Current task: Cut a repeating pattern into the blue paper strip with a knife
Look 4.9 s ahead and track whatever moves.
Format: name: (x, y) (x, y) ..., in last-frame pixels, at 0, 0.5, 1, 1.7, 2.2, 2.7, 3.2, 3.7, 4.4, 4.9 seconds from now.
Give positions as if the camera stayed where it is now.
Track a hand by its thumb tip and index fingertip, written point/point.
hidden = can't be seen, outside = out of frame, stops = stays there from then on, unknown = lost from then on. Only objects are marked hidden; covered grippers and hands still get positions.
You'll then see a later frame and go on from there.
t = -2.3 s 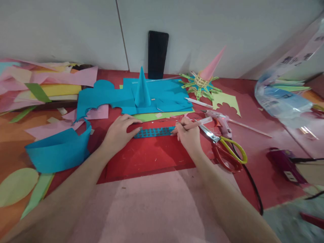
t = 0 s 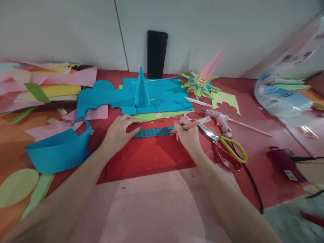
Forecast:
pink pen-style craft knife: (191, 125) (191, 125) (196, 125) (199, 122) (198, 123) (197, 122) (198, 121) (197, 122) stops
left hand: (140, 126)/(141, 123) (140, 126)/(141, 123) (140, 126)/(141, 122) (186, 168)/(188, 155) (186, 161)/(178, 143) stops
right hand: (176, 124)/(180, 131) (177, 124)/(181, 131) (180, 119)/(183, 128) (184, 117)/(187, 126) (183, 116)/(184, 127) (184, 113)/(183, 126) (183, 114)/(183, 126) (180, 116)/(184, 127) (178, 119)/(183, 128) (177, 119)/(182, 128)

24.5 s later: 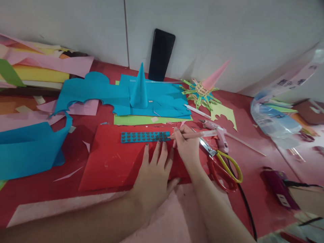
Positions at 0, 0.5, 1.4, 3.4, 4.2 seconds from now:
blue patterned paper strip: (146, 137) (146, 137) (146, 136) (161, 131) (160, 139)
pink pen-style craft knife: (193, 135) (195, 134) (198, 137) (202, 138) (196, 151)
left hand: (179, 175)/(172, 152) (179, 175)/(172, 151) (179, 175)/(172, 150) (154, 130)/(151, 132) (153, 132)/(148, 139)
right hand: (176, 129)/(179, 139) (178, 128)/(181, 138) (180, 127)/(183, 139) (193, 126)/(183, 131) (181, 133)/(180, 135)

